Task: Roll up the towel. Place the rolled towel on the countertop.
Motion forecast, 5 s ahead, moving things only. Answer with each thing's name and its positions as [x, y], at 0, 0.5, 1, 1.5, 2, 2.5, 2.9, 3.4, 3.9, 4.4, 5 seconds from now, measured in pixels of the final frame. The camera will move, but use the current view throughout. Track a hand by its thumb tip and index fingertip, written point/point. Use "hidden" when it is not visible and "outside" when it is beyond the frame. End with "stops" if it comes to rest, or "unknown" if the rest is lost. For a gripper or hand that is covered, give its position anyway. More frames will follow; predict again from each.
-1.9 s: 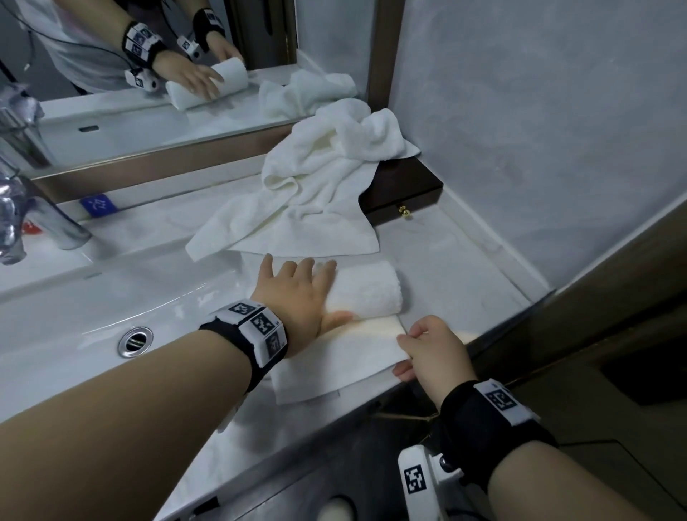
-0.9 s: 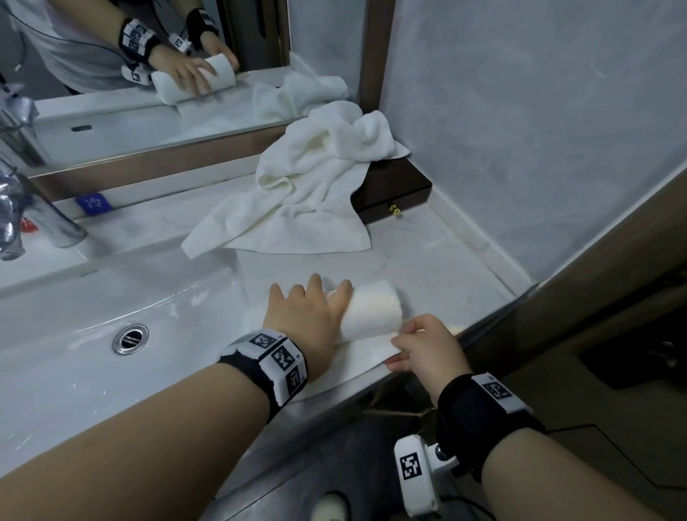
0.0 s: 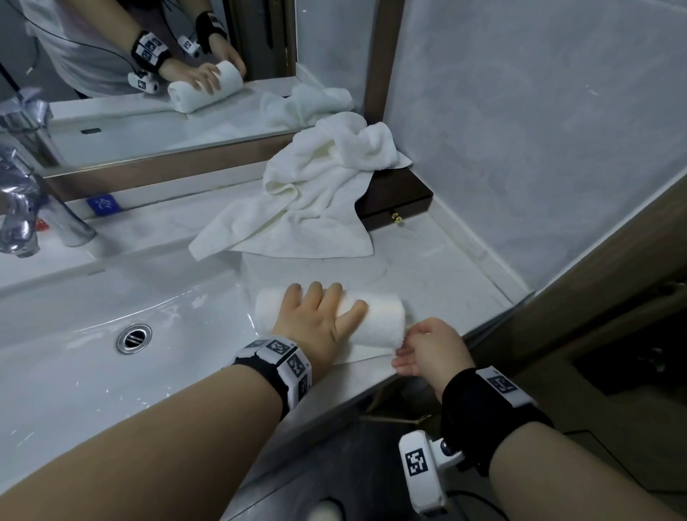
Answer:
white rolled towel: [333, 319] [326, 330] [332, 336] [344, 314] [349, 324] [361, 303] [357, 273] [355, 267] [369, 261] [414, 244] [418, 227]
left hand: [325, 343]/[359, 298] [321, 361]/[360, 308] [274, 382]/[285, 357] [330, 329]/[335, 293] [336, 351]/[348, 307] [357, 340]/[346, 318] [367, 297]/[363, 286] [371, 289]/[370, 290] [394, 289]/[384, 280] [419, 310]/[426, 279] [418, 291]/[418, 255]
right hand: [408, 338]/[405, 336] [362, 335]/[369, 294] [364, 364]/[367, 310] [383, 354]/[377, 310] [405, 338]/[375, 307] [403, 286]/[402, 257] [371, 281]/[352, 293] [372, 276]/[359, 286] [381, 272]/[385, 274] [393, 273]/[422, 269] [403, 264]/[424, 243]

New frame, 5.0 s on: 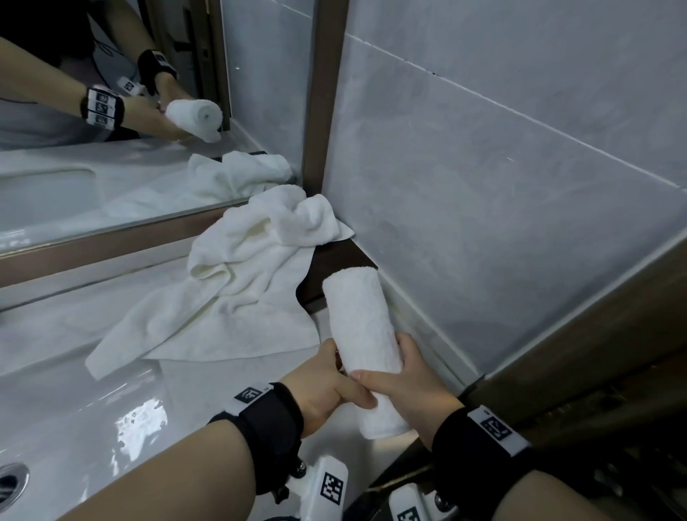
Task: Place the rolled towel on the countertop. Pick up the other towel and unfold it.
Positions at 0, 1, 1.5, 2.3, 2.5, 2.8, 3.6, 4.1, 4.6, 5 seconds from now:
white rolled towel: [366, 346] [389, 318] [390, 315] [388, 317] [390, 315] [389, 317] [385, 309] stops
white towel with red lettering: [239, 284] [239, 284] [237, 275] [238, 278] [238, 281] [250, 289] [358, 385] [391, 445] [421, 477] outside
left hand: [371, 409]/[367, 351] [313, 350]/[318, 301] [315, 337]/[315, 305] [289, 314]/[293, 308] [278, 316]/[292, 309] [293, 331]/[302, 318] [356, 328]/[361, 300] [386, 390]/[386, 331] [412, 402]/[415, 395] [488, 423]/[464, 451]
right hand: [352, 378]/[374, 343] [388, 340]/[406, 309] [393, 329]/[410, 295] [396, 347]/[401, 299] [402, 336]/[411, 295] [393, 343]/[409, 296] [422, 363]/[413, 358] [481, 328]/[482, 318] [536, 336]/[523, 352] [607, 318]/[607, 356]

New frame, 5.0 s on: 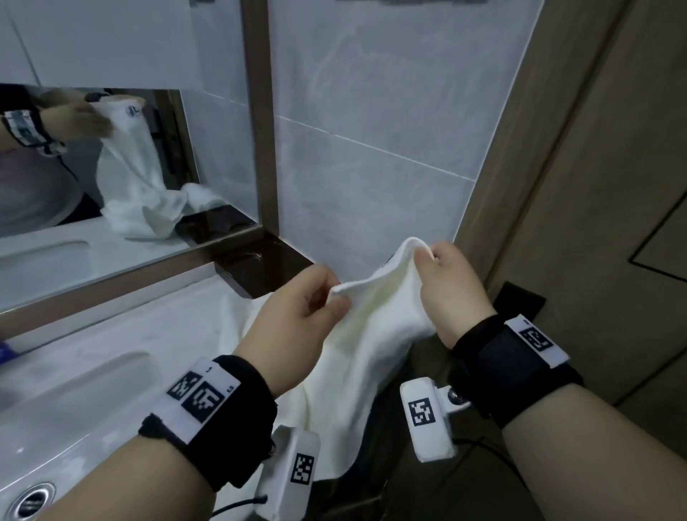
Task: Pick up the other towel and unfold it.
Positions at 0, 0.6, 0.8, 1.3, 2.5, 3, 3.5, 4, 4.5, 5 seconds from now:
white towel with red lettering: [349, 365] [375, 363] [406, 380] [522, 494] outside outside outside outside outside [388, 443]
left hand: [347, 297]/[334, 309] [346, 240]/[355, 249] [396, 296]/[407, 287] [637, 452]/[597, 442] outside outside [612, 462]/[600, 481] [524, 419]/[519, 428] [402, 380]/[394, 395] [333, 362]/[313, 372]
right hand: [421, 247]/[426, 267] [445, 313]/[432, 326] [490, 310]/[473, 300] [605, 329]/[585, 316] outside outside outside outside/[683, 433] [592, 418]/[561, 425] [454, 366]/[466, 367]

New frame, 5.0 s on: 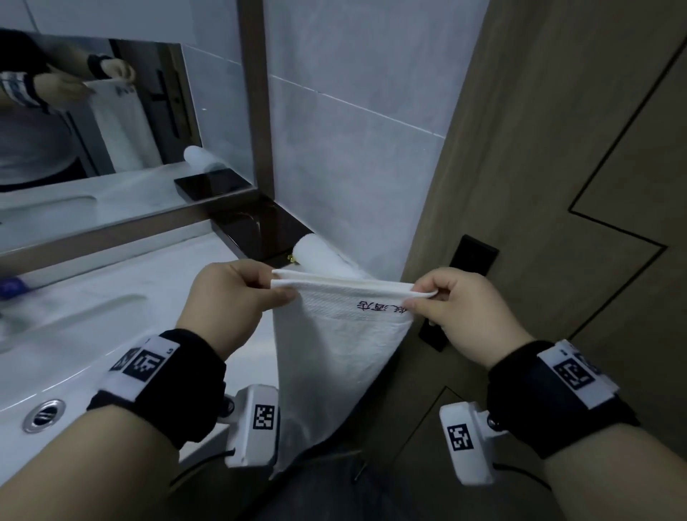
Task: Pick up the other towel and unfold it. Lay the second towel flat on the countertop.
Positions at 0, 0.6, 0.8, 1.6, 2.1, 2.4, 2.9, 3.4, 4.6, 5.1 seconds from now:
white towel with red lettering: [333, 360] [296, 322] [288, 314] [268, 316] [254, 336] [252, 347] [259, 354] [259, 355] [254, 362] [253, 363]
left hand: [292, 292]/[273, 299] [252, 259]/[238, 263] [236, 251]/[233, 256] [181, 269]/[184, 262] [163, 297]/[177, 300] [160, 306]/[163, 301] [207, 339]/[201, 342] [196, 330]/[194, 332] [200, 352]/[188, 352] [218, 383]/[204, 381]
right hand: [402, 302]/[411, 303] [357, 240]/[359, 245] [347, 233]/[346, 236] [282, 239]/[287, 247] [270, 256]/[260, 266] [266, 266]/[256, 273] [270, 271]/[261, 276] [270, 272]/[266, 282] [244, 376]/[232, 334] [235, 381]/[228, 337]

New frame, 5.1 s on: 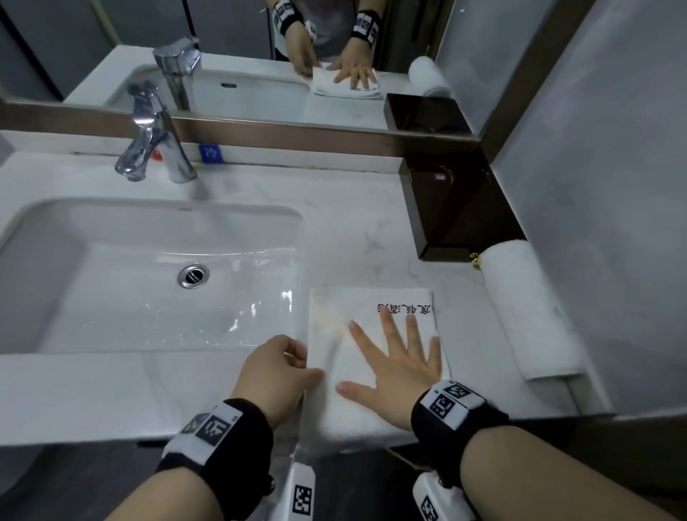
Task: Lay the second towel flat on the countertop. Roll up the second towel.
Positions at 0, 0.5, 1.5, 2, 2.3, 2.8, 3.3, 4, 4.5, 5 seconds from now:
white towel with red lettering: [365, 376] [369, 385] [369, 397] [366, 402] [366, 418] [367, 396] [367, 387] [367, 364] [363, 355] [366, 355]
left hand: [319, 373]/[308, 360] [320, 416]/[309, 406] [326, 441]/[315, 425] [303, 418]/[300, 435] [308, 420]/[303, 439] [297, 413]/[295, 417] [322, 357]/[335, 325] [325, 299]/[315, 283] [324, 292]/[303, 291] [312, 279]/[312, 275]
right hand: [337, 384]/[354, 321] [337, 384]/[354, 322] [335, 390]/[353, 324] [336, 387]/[354, 325] [336, 388]/[353, 324] [335, 388]/[355, 322] [334, 388]/[354, 320] [331, 370]/[350, 308] [344, 331]/[347, 293] [405, 284]/[416, 265]

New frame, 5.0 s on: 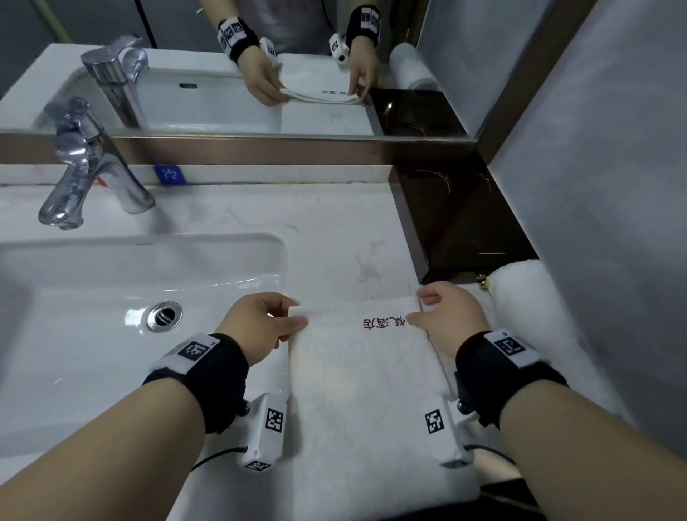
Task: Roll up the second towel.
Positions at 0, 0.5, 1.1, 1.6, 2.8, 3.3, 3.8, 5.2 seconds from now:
left hand: [300, 320]/[301, 316] [300, 324]/[302, 318] [294, 333]/[295, 344] [305, 335]/[299, 322] [288, 327]/[297, 338] [306, 328]/[308, 330] [311, 330]/[297, 337] [294, 327]/[292, 329]
right hand: [407, 316]/[417, 292] [416, 319]/[412, 318] [416, 324]/[422, 335] [414, 326]/[407, 315] [426, 325]/[421, 335] [405, 322]/[426, 322] [404, 325]/[408, 317] [431, 329]/[419, 330]

